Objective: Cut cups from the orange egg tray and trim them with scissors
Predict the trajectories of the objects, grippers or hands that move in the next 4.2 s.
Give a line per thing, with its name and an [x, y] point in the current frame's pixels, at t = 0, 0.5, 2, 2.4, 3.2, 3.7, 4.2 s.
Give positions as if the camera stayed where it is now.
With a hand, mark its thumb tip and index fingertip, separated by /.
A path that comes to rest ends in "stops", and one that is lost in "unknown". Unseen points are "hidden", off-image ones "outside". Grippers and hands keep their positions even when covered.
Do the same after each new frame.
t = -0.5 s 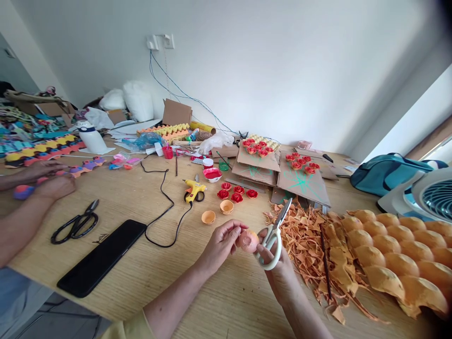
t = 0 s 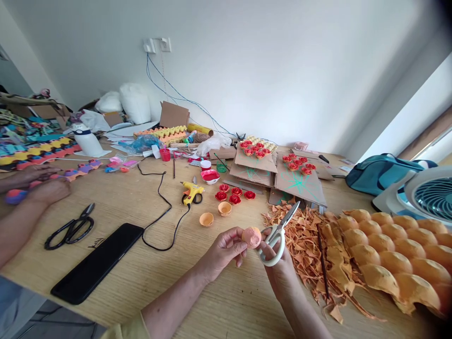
white-handled scissors: [278, 233] [279, 233] [248, 249] stops
orange egg tray cup: [251, 237] [252, 236] [235, 205] [239, 210] [241, 213] stops
left hand: [250, 243]/[250, 246] [254, 244]/[252, 251] [234, 212]/[234, 214] [237, 215]/[238, 218] [239, 218]/[237, 221] [240, 218]/[238, 223] [241, 219]/[239, 225]
right hand: [262, 241]/[264, 233] [262, 242]/[265, 234] [242, 258]/[240, 265] [241, 260]/[241, 266] [241, 259]/[243, 269] [242, 261]/[242, 267] [242, 264]/[241, 268]

